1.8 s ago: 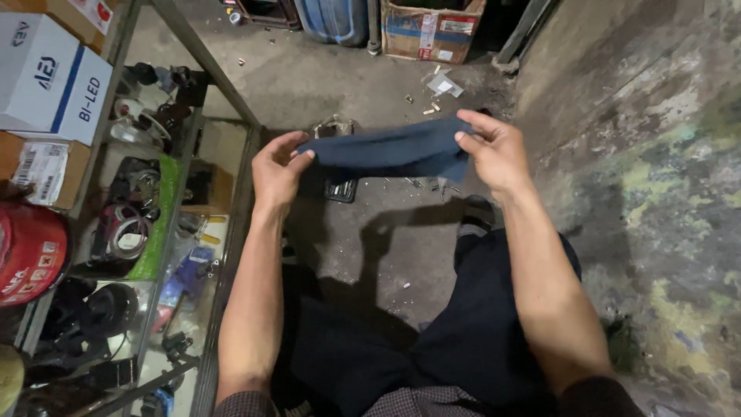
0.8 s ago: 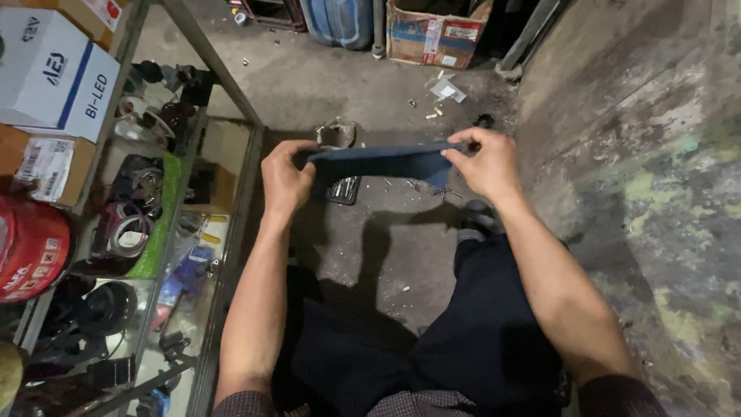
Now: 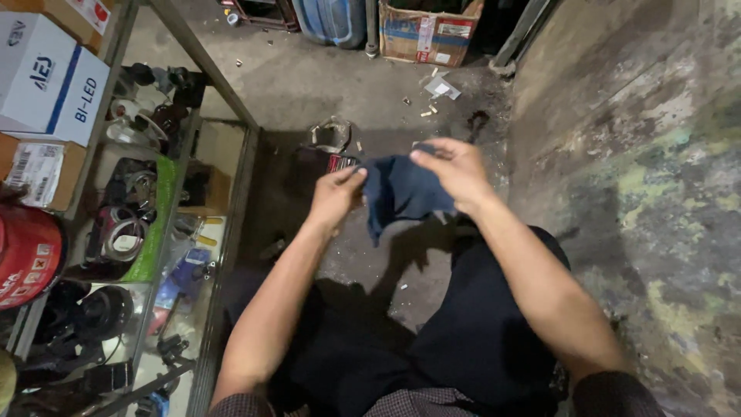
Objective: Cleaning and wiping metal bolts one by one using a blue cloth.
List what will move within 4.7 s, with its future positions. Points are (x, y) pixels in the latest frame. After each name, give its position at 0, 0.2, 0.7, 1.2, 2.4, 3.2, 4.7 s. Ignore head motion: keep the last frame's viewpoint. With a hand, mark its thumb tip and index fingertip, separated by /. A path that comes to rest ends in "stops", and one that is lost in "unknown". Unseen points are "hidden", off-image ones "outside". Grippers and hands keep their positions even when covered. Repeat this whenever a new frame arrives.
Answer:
blue cloth: (402, 189) (394, 202) (373, 168) (370, 160) (550, 93) (670, 107) (433, 129)
left hand: (363, 172)/(371, 173) (378, 177)/(388, 175) (358, 161)/(364, 156) (400, 196)/(398, 183) (392, 172)/(387, 169) (385, 133)/(386, 123) (425, 144)/(424, 131)
right hand: (415, 157)/(415, 148) (387, 185)/(385, 170) (374, 203)/(363, 186) (391, 165)/(385, 174) (583, 78)/(566, 70) (691, 142)/(679, 182) (449, 114)/(433, 111)

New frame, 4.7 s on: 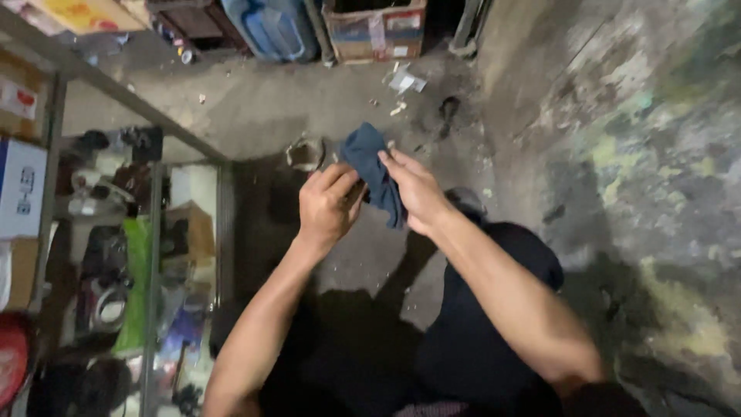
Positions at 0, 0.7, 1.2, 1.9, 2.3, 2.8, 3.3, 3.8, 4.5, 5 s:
blue cloth: (373, 168) (368, 170) (361, 168) (370, 153) (371, 171) (374, 167) (373, 160) (381, 164) (409, 153) (414, 151)
metal T-handle socket wrench: hidden hidden hidden (339, 172) (341, 190) (337, 173) (344, 180) (350, 187) (372, 155) (403, 169)
left hand: (362, 187)/(358, 176) (356, 175)/(350, 157) (345, 170)/(338, 151) (352, 175)/(358, 165) (358, 187)/(351, 185) (348, 184)/(349, 193) (351, 186)/(352, 186) (358, 188)/(360, 182) (355, 178)/(368, 194) (394, 185)/(398, 205)
right hand: (387, 153)/(372, 149) (384, 150)/(364, 154) (368, 159)/(363, 172) (378, 170)/(370, 162) (376, 185)/(369, 173) (376, 180)/(372, 162) (382, 178)/(392, 148) (384, 182)/(392, 155) (415, 153)/(404, 139) (424, 146)/(412, 138)

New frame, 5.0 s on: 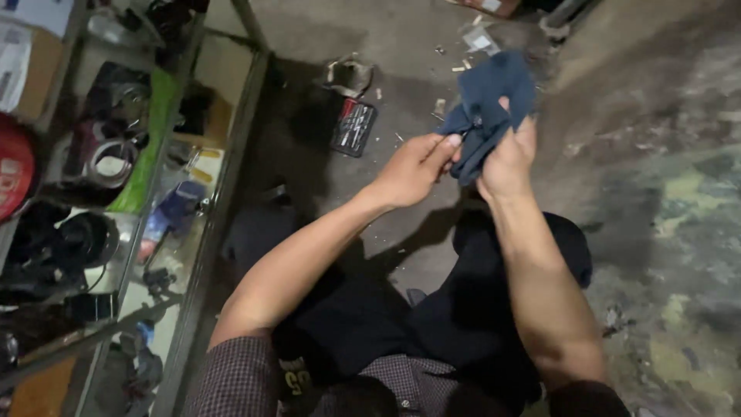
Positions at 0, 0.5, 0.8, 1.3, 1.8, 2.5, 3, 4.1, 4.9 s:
blue cloth: (492, 107) (463, 103) (480, 104) (458, 118) (485, 101) (471, 105) (498, 96) (452, 130) (454, 113)
metal T-handle socket wrench: (472, 125) (454, 123) (443, 122) (426, 120) (423, 95) (440, 108) (452, 117) hidden hidden
left hand: (457, 141)/(453, 165) (441, 136)/(447, 150) (432, 117)/(434, 110) (427, 129)/(427, 118) (401, 96)/(405, 89) (442, 150)/(443, 139) (436, 135)/(443, 129) (437, 150)/(453, 144) (416, 99)/(416, 104)
right hand: (507, 104)/(493, 91) (462, 117)/(452, 122) (477, 110)/(473, 101) (453, 129)/(447, 115) (497, 95)/(474, 92) (473, 105)/(459, 111) (530, 91)/(498, 78) (443, 125)/(437, 140) (440, 128)/(458, 117)

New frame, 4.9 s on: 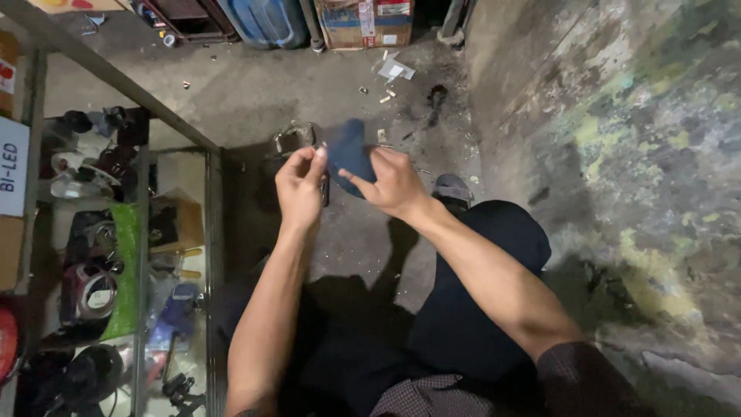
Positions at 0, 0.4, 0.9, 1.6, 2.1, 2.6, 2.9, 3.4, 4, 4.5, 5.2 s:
blue cloth: (350, 156) (360, 151) (396, 129) (359, 158) (365, 148) (369, 150) (368, 146) (374, 152) (378, 131) (372, 125) (372, 145)
metal T-handle socket wrench: hidden hidden (341, 147) (333, 163) (321, 149) (308, 134) (335, 155) (356, 176) (353, 174) (357, 178) (332, 174)
left hand: (320, 152)/(322, 156) (329, 148)/(334, 148) (323, 154)/(317, 147) (325, 161)/(323, 149) (334, 165)/(329, 157) (303, 150)/(300, 142) (328, 162)/(325, 152) (361, 177)/(353, 176) (339, 182)/(337, 174) (339, 179)/(341, 177) (325, 178)/(326, 173)
right hand: (342, 173)/(355, 158) (355, 149)/(359, 148) (409, 107)/(392, 118) (350, 167)/(345, 165) (353, 157)/(349, 154) (356, 149)/(353, 156) (382, 130)/(358, 140) (376, 134)/(359, 140) (379, 132)/(370, 135) (358, 142)/(367, 135) (364, 154)/(367, 138)

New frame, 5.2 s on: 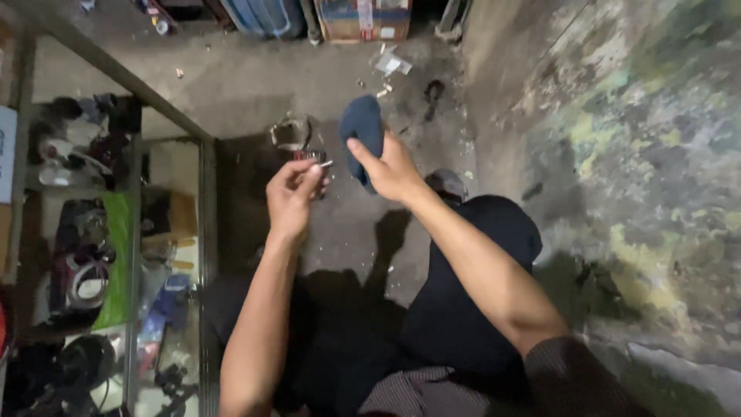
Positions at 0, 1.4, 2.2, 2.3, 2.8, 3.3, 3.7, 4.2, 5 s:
blue cloth: (361, 133) (372, 125) (361, 155) (363, 150) (379, 134) (360, 144) (363, 125) (352, 164) (338, 172)
metal T-handle socket wrench: (323, 164) (320, 158) (338, 158) (340, 157) (331, 165) (339, 196) (331, 190) (324, 196) (301, 171)
left hand: (316, 169)/(317, 164) (308, 163)/(328, 177) (338, 170)/(333, 169) (343, 174)/(336, 175) (331, 179)/(323, 180) (341, 204)/(329, 202) (330, 204)/(317, 201) (322, 202)/(312, 195) (299, 185)/(304, 192)
right hand: (353, 142)/(356, 126) (363, 131)/(369, 120) (356, 168)/(359, 143) (356, 165)/(362, 144) (371, 147)/(385, 132) (351, 161)/(367, 137) (358, 138)/(377, 122) (344, 167)/(336, 153) (330, 195)/(328, 173)

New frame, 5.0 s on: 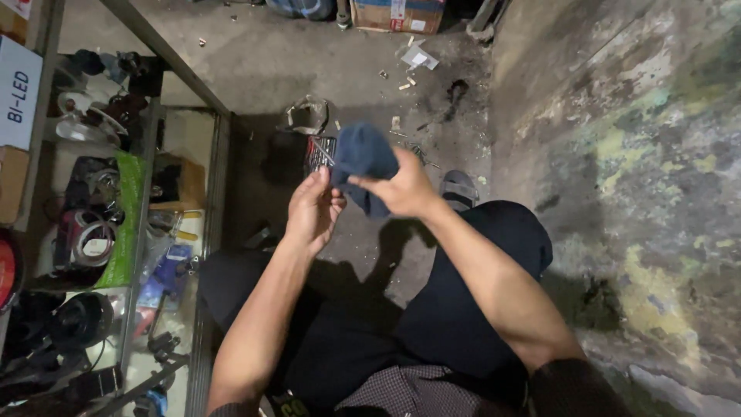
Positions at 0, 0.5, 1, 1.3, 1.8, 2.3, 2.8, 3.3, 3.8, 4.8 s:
blue cloth: (365, 162) (364, 167) (357, 172) (387, 141) (357, 184) (353, 192) (365, 184) (372, 171) (353, 186) (367, 161)
metal T-handle socket wrench: (325, 156) (334, 168) (337, 196) (340, 181) hidden hidden hidden hidden (331, 212) (367, 201)
left hand: (321, 170)/(325, 177) (330, 176)/(330, 170) (331, 175)/(338, 170) (328, 173)/(337, 170) (329, 174)/(330, 166) (329, 182)/(321, 154) (341, 186)/(350, 156) (353, 192)/(351, 196) (334, 202)/(335, 215) (352, 207)/(356, 215)
right hand: (353, 184)/(355, 162) (350, 187)/(345, 168) (352, 198)/(347, 172) (372, 148)/(376, 140) (363, 171)/(349, 163) (354, 202)/(349, 181) (371, 187)/(357, 168) (375, 178)/(368, 155) (366, 198)/(359, 176) (374, 173)/(366, 150)

